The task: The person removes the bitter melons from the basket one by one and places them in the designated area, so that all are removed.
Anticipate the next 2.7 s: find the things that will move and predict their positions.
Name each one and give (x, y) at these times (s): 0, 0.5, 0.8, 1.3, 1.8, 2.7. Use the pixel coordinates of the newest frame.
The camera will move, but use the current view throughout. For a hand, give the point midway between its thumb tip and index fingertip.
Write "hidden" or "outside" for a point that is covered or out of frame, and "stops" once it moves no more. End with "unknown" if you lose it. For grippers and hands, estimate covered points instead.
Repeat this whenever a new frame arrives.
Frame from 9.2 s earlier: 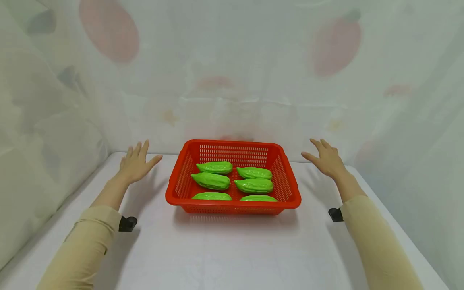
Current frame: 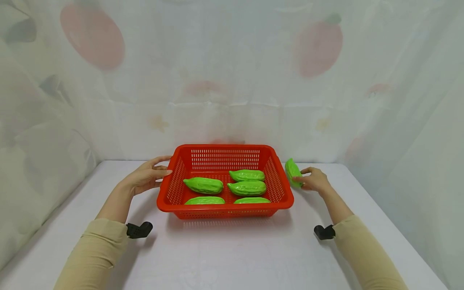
right hand: (293, 177) (293, 179) (294, 179) (295, 178) (299, 169) (284, 138)

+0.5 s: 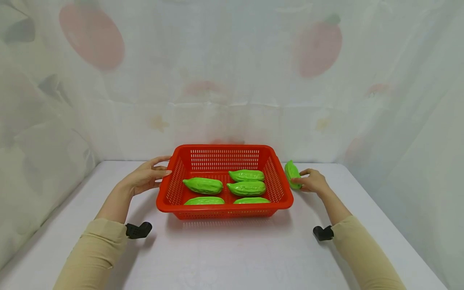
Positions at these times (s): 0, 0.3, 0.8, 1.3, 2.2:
right hand: (293, 179) (293, 179) (295, 178) (299, 169) (283, 138)

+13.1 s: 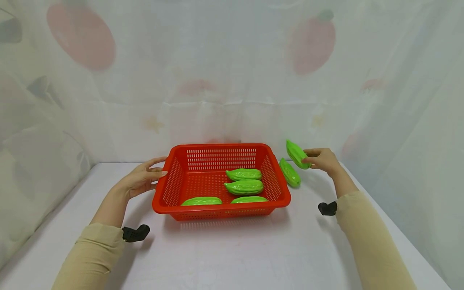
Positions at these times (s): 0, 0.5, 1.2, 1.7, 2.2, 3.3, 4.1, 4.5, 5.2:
green bitter melon: (297, 155) (301, 161) (304, 170) stops
right hand: (299, 156) (303, 162) (305, 170) (306, 171) (305, 171) (306, 169) (308, 155) (302, 148) (279, 147)

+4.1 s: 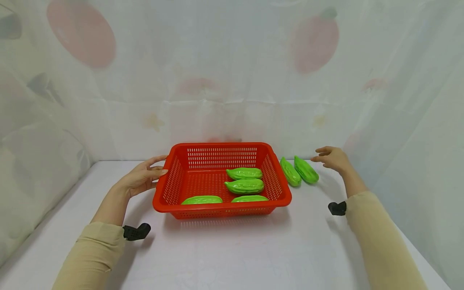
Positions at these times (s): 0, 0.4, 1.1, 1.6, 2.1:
right hand: (309, 155) (303, 147) (280, 146) (260, 150) (241, 161)

